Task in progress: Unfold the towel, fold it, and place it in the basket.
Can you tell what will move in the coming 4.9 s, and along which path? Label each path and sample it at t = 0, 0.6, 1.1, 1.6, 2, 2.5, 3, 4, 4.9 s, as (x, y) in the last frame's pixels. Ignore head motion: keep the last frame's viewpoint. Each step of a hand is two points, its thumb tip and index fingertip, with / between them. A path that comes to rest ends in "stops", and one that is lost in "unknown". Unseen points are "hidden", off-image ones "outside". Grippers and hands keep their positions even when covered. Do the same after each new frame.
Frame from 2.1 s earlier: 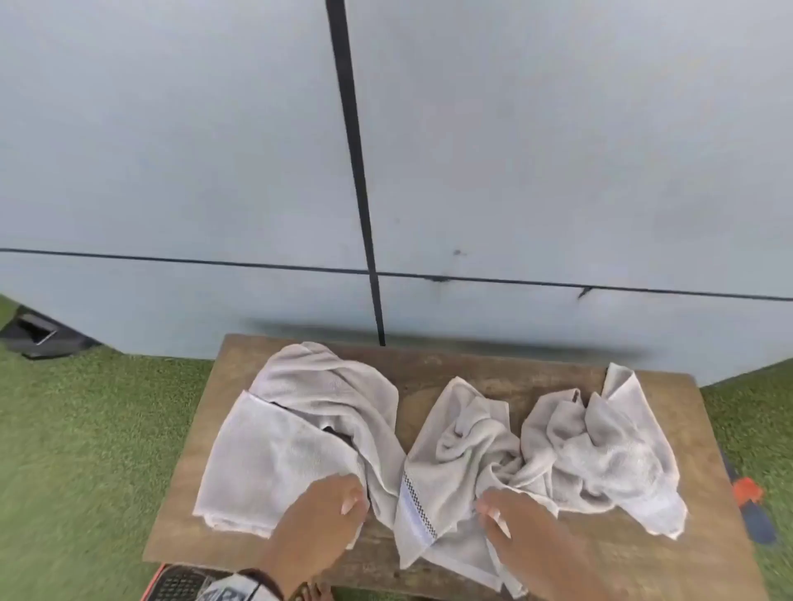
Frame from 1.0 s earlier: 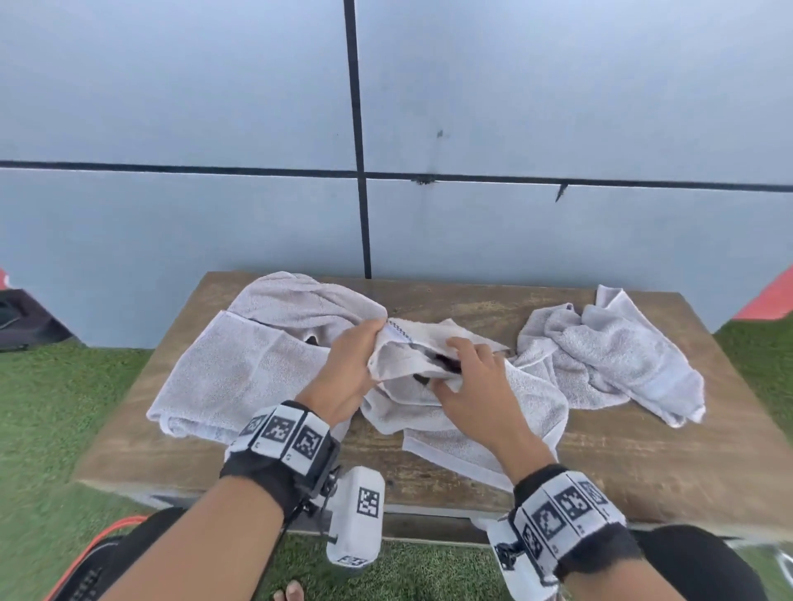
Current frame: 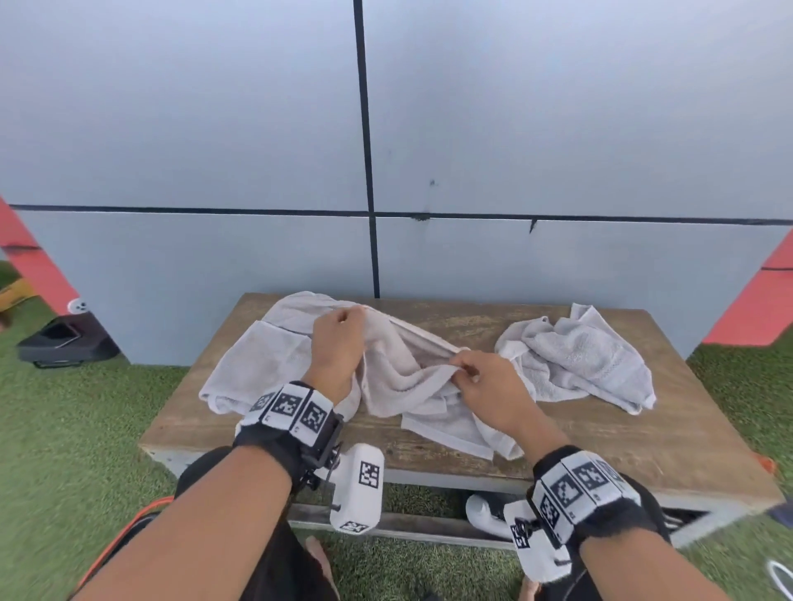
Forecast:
light grey towel with checkered stripe: (406, 368) (404, 396) (409, 387) (401, 372) (410, 413) (418, 413) (430, 224) (433, 262) (445, 285)
left hand: (360, 308)/(367, 323) (370, 377)/(353, 356) (403, 364)/(393, 364) (350, 336)/(351, 344) (364, 398)/(343, 403) (415, 367)/(394, 375) (407, 191)/(394, 206) (369, 233)/(363, 241) (343, 254)/(336, 274)
right hand: (454, 372)/(442, 381) (431, 377)/(446, 395) (429, 381)/(434, 371) (481, 325)/(482, 327) (492, 409)/(494, 420) (437, 375)/(431, 380) (476, 191)/(472, 196) (505, 234)/(502, 238) (553, 281)/(550, 289)

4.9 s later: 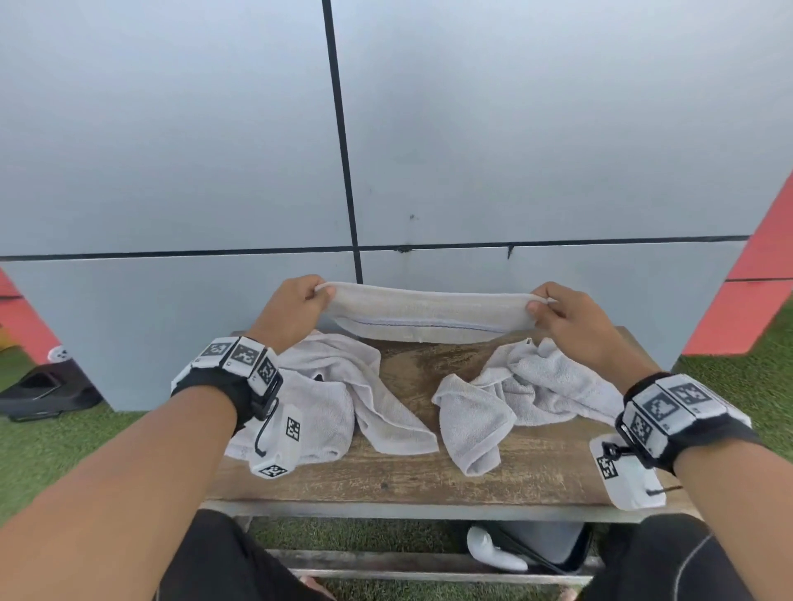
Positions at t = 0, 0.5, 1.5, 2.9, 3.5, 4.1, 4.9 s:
light grey towel with checkered stripe: (429, 315) (427, 399) (423, 361) (428, 351) (408, 325) (360, 283) (359, 396)
left hand: (328, 290)/(322, 310) (324, 385)/(326, 400) (361, 305)/(355, 318) (342, 325)/(344, 317) (308, 268)/(306, 256) (259, 255)/(264, 250) (273, 392)/(274, 393)
right hand: (529, 306)/(527, 313) (539, 389)/(534, 395) (482, 309)/(486, 316) (515, 319)/(519, 308) (505, 254)/(506, 249) (464, 263)/(465, 259) (444, 372)/(444, 372)

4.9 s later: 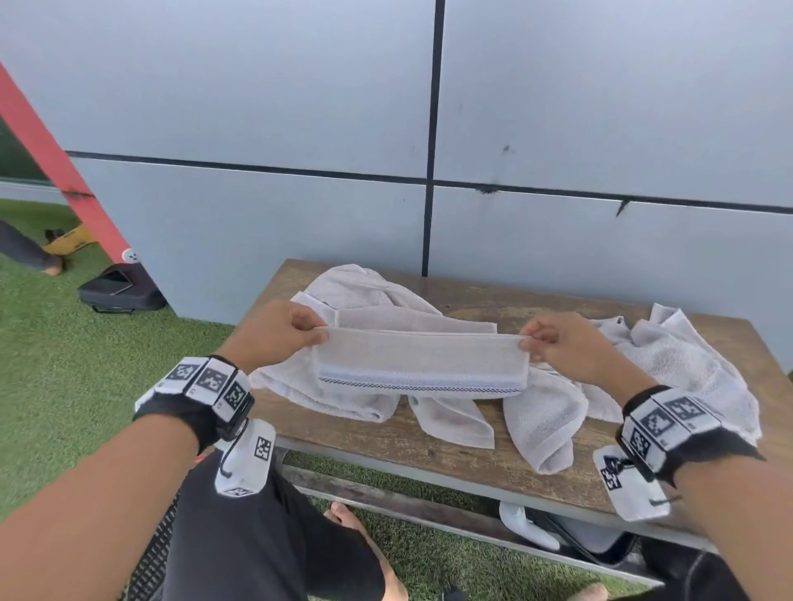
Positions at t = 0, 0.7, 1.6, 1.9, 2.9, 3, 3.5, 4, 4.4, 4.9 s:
light grey towel with checkered stripe: (419, 357) (415, 349) (426, 288) (418, 300) (411, 371) (412, 370) (412, 373) (411, 372) (413, 368) (412, 375)
left hand: (326, 337)/(327, 338) (345, 315)/(344, 317) (337, 248)/(339, 247) (326, 301)/(329, 297) (329, 392)/(316, 404) (326, 391)/(315, 402) (313, 387)/(307, 401) (312, 399)/(307, 410) (379, 351)/(378, 331) (410, 363)/(402, 336)
right hand: (519, 346)/(520, 346) (489, 323)/(488, 324) (525, 267)/(526, 262) (521, 324)/(518, 315) (506, 398)/(510, 417) (509, 397)/(514, 417) (524, 402)/(536, 411) (519, 408)/(530, 425) (444, 367)/(451, 341) (419, 369)/(420, 340)

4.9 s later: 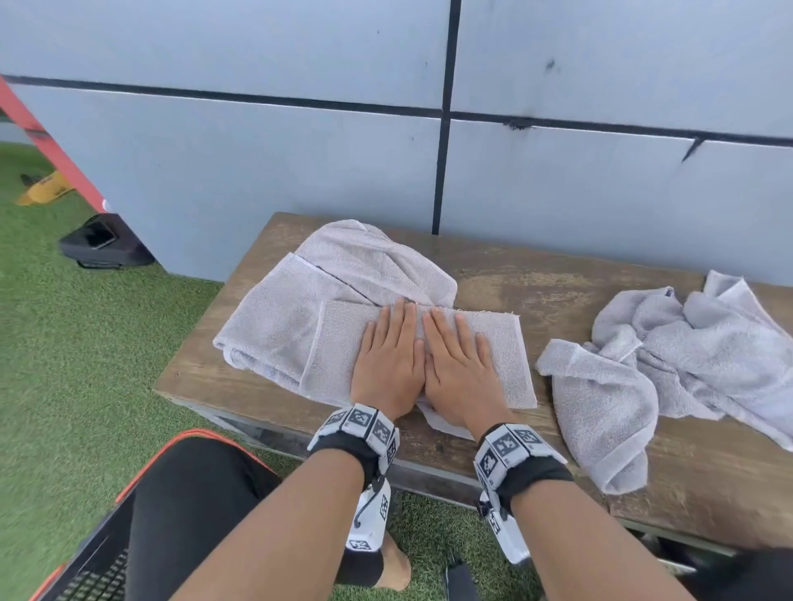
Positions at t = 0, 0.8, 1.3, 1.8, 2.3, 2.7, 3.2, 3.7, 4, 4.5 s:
light grey towel with checkered stripe: (419, 356) (423, 355) (418, 354) (415, 353) (411, 354) (412, 353) (406, 350) (483, 322) (501, 371) (499, 351)
left hand: (417, 342)/(409, 309) (406, 342)/(381, 305) (395, 341)/(367, 304) (362, 336)/(350, 305) (349, 338)/(331, 307) (356, 337)/(298, 302) (351, 321)/(347, 301) (462, 211)/(458, 170) (451, 356)/(481, 360) (479, 422)/(479, 394)
right hand: (427, 351)/(430, 315) (447, 353)/(476, 317) (445, 355)/(498, 317) (460, 349)/(499, 318) (465, 349)/(498, 320) (464, 348)/(497, 318) (457, 330)/(467, 317) (532, 346)/(538, 355) (543, 406)/(558, 386) (558, 385)/(535, 368)

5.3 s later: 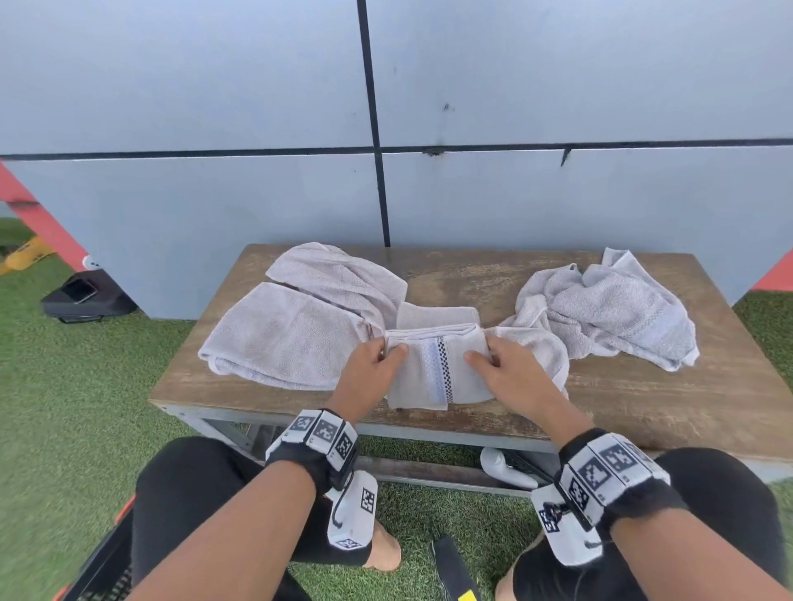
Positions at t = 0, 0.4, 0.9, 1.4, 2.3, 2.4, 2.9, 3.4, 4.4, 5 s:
light grey towel with checkered stripe: (434, 362) (439, 349) (443, 332) (444, 333) (445, 335) (445, 335) (446, 332) (439, 334) (448, 334) (427, 322)
left hand: (407, 345)/(394, 368) (411, 317)/(394, 336) (410, 294)/(402, 304) (414, 293)/(402, 308) (406, 297)/(397, 312) (407, 298)/(397, 312) (431, 303)/(431, 299) (432, 330)/(426, 305) (439, 314)/(433, 308) (404, 289)/(412, 304)
right hand: (466, 352)/(475, 367) (467, 337)/(487, 354) (464, 308)/(480, 320) (471, 319)/(483, 319) (475, 305)/(479, 321) (475, 305)/(479, 321) (463, 294)/(464, 283) (445, 328)/(447, 302) (469, 304)/(477, 294) (452, 305)/(450, 300)

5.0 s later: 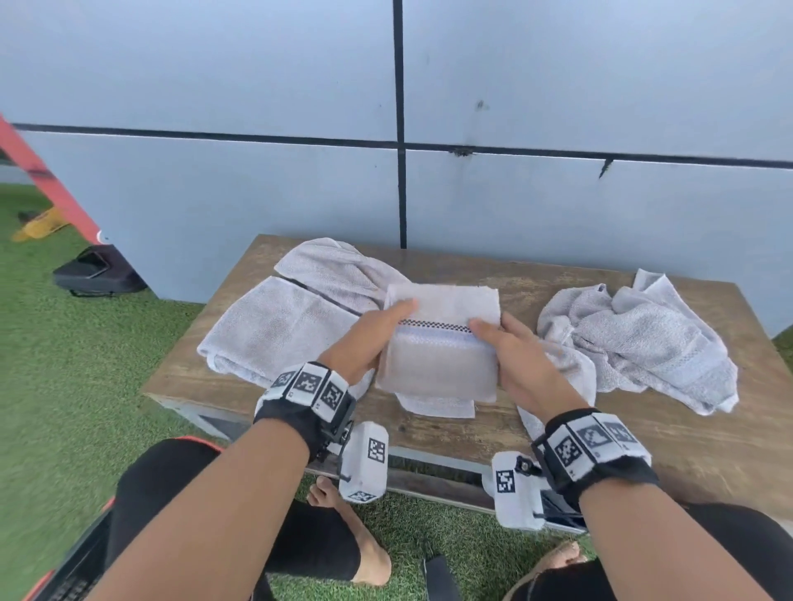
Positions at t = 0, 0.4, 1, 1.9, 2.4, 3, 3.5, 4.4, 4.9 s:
light grey towel with checkered stripe: (440, 342) (421, 392) (109, 390) outside outside outside (60, 598) hidden hidden
left hand: (418, 303)/(425, 318) (388, 353)/(392, 373) (94, 353)/(117, 351) outside outside outside (19, 475)/(33, 473) (344, 366)/(350, 370) (372, 370)/(399, 339)
right hand: (469, 324)/(467, 317) (449, 361)/(458, 366) (211, 316)/(213, 312) (127, 576)/(132, 559) (158, 569)/(151, 563) (144, 589)/(139, 579) (19, 441)/(5, 436) (411, 362)/(411, 374) (437, 382)/(426, 382)

